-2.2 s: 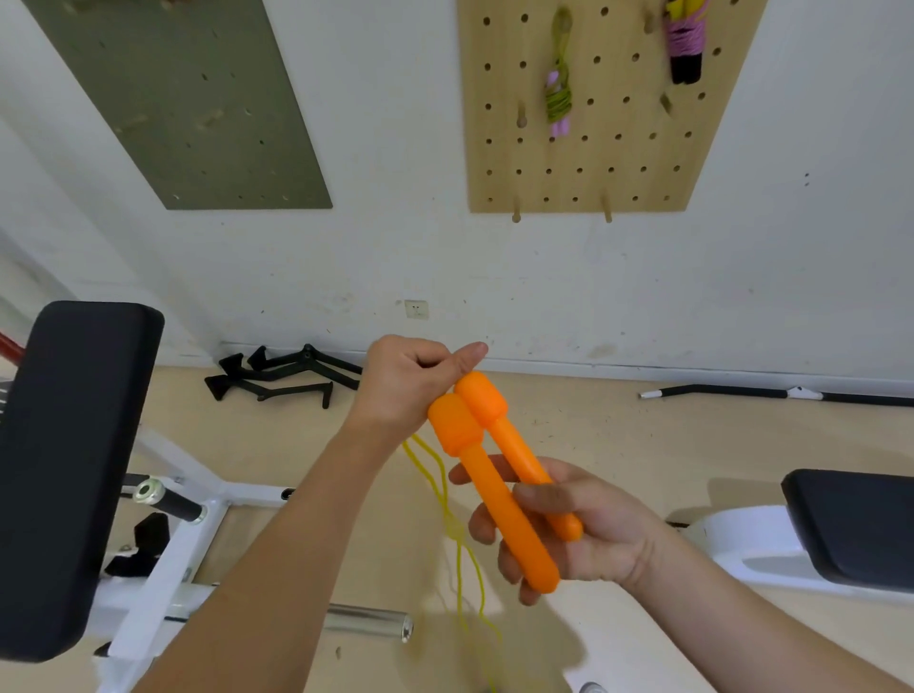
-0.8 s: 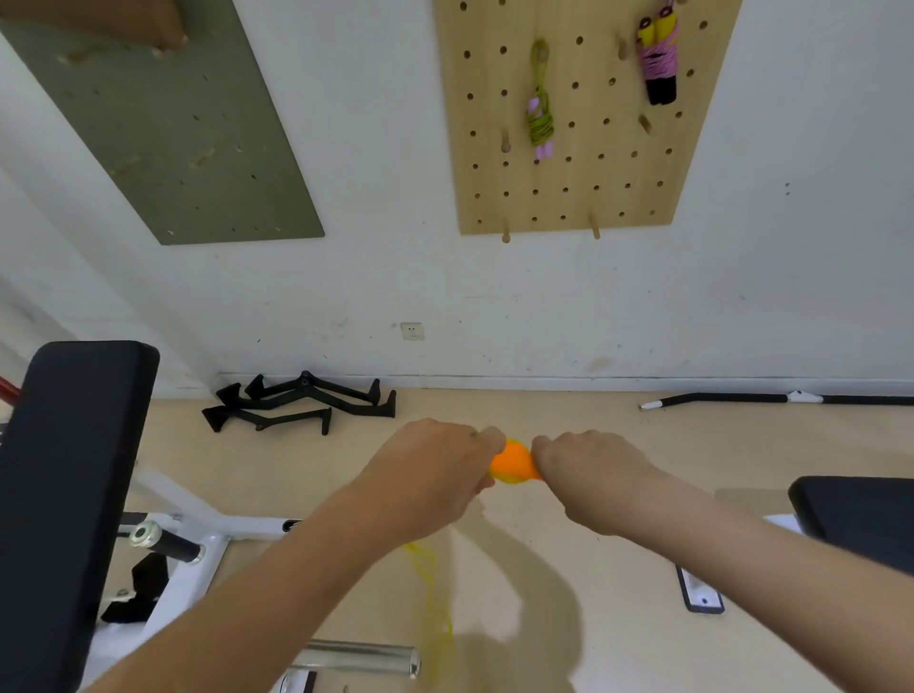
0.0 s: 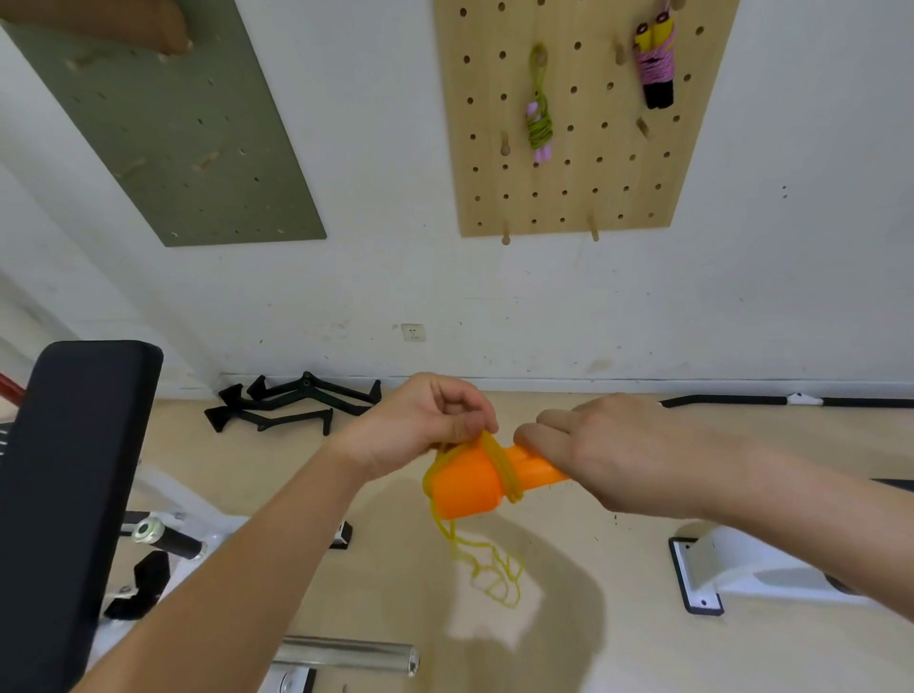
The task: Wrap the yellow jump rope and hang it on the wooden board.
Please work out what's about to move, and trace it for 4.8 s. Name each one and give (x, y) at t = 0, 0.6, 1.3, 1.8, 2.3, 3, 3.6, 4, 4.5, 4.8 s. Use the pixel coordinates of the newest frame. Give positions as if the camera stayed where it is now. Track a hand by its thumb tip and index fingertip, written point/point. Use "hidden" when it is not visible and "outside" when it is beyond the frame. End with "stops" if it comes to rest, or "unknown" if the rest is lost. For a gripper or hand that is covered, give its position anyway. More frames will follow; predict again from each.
yellow jump rope with orange handles: (503, 472) (546, 365) (487, 451) (491, 367) (501, 397) (457, 447) (482, 347) (473, 388) (468, 439) (461, 391)
left hand: (508, 428)/(498, 431) (502, 460)/(491, 465) (482, 411)/(501, 413) (480, 398)/(481, 410) (485, 491)/(487, 466) (463, 391)/(468, 404) (473, 407)/(494, 413) (468, 470)/(457, 450) (470, 388)/(486, 380) unknown
right hand: (585, 451)/(531, 443) (562, 390)/(569, 388) (562, 425)/(533, 435) (494, 400)/(527, 401) (527, 414)/(537, 414) (436, 384)/(501, 428) (511, 297)/(514, 351) (480, 341)/(505, 356) (467, 350)/(488, 394) (487, 306)/(496, 356)

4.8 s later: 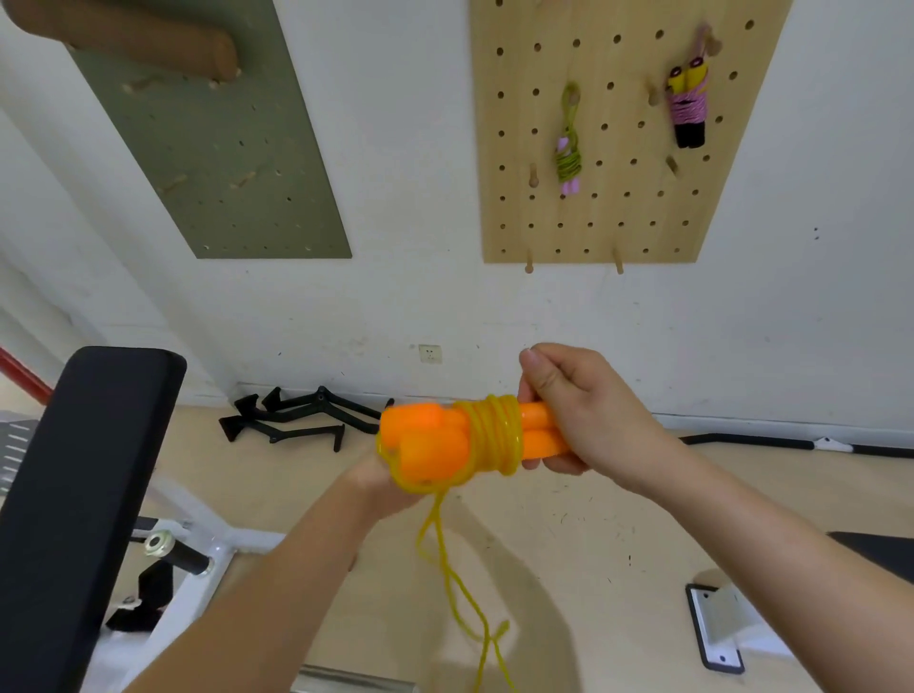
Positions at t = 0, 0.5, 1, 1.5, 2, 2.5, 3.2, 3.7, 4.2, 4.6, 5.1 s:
yellow jump rope with orange handles: (494, 434) (500, 427) (510, 495) (507, 450) (509, 442) (493, 478) (503, 441) (524, 477) (530, 513) (540, 469) (520, 452)
right hand: (524, 349)/(531, 401) (526, 376)/(537, 398) (502, 410)/(534, 447) (535, 358)/(536, 400) (542, 384)/(551, 402) (512, 402)/(529, 442) (559, 404)/(545, 410) (535, 419)/(538, 431) (545, 439)/(552, 459) (569, 406)/(571, 422) (567, 425)/(559, 414)

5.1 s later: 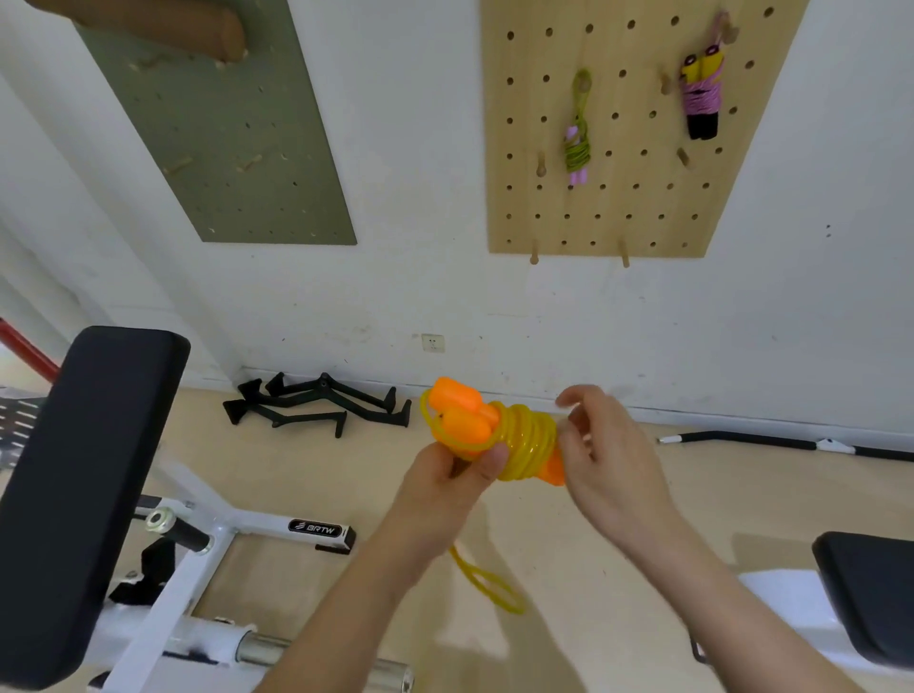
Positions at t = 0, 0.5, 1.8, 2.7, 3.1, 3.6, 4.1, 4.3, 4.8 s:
yellow jump rope with orange handles: (514, 439) (527, 415) (539, 444) (520, 446) (552, 443) (548, 477) (545, 484) (551, 495) (542, 473)
left hand: (508, 439)/(499, 464) (499, 438)/(504, 448) (499, 408)/(525, 398) (504, 398)/(524, 431) (544, 447)/(554, 428) (521, 445)/(521, 446) (565, 453)/(592, 432) (515, 482)/(560, 448) (563, 457)/(557, 413)
right hand: (562, 414)/(556, 402) (502, 440)/(515, 380) (526, 426)/(520, 408) (537, 438)/(549, 369) (517, 459)/(516, 391) (520, 455)/(503, 419) (535, 458)/(509, 413) (527, 473)/(504, 435) (526, 450)/(511, 397)

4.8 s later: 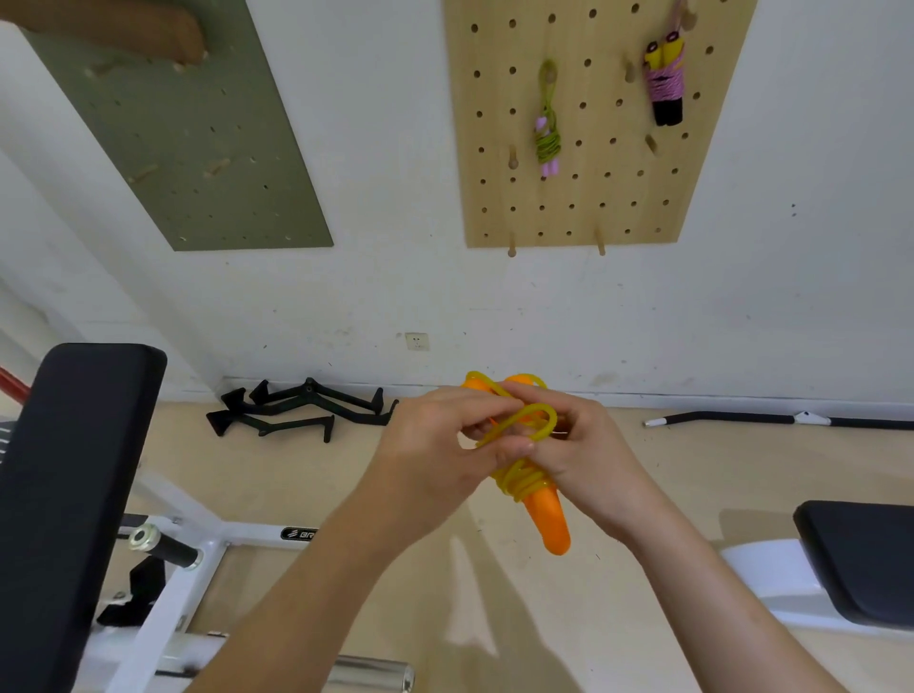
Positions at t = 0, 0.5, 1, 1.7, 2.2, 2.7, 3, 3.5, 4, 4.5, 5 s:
yellow jump rope with orange handles: (520, 462) (490, 450) (492, 440) (485, 440) (509, 469) (494, 425) (536, 373) (649, 221) (625, 138) (619, 109) (625, 91)
left hand: (538, 445)/(531, 402) (469, 401)/(450, 413) (472, 389)/(459, 352) (487, 458)/(473, 457) (489, 389)/(466, 432) (480, 353)/(475, 315) (494, 296)/(511, 253) (642, 155)/(642, 133) (630, 77)/(629, 77) (628, 67)/(634, 64) (623, 57)/(631, 54)
right hand: (505, 440)/(487, 389) (480, 411)/(468, 374) (475, 439)/(494, 344) (460, 473)/(460, 391) (468, 462)/(484, 378) (479, 396)/(477, 360) (528, 318)/(518, 303) (649, 173)/(649, 183) (635, 97)/(630, 100) (638, 82)/(635, 79) (647, 77)/(639, 81)

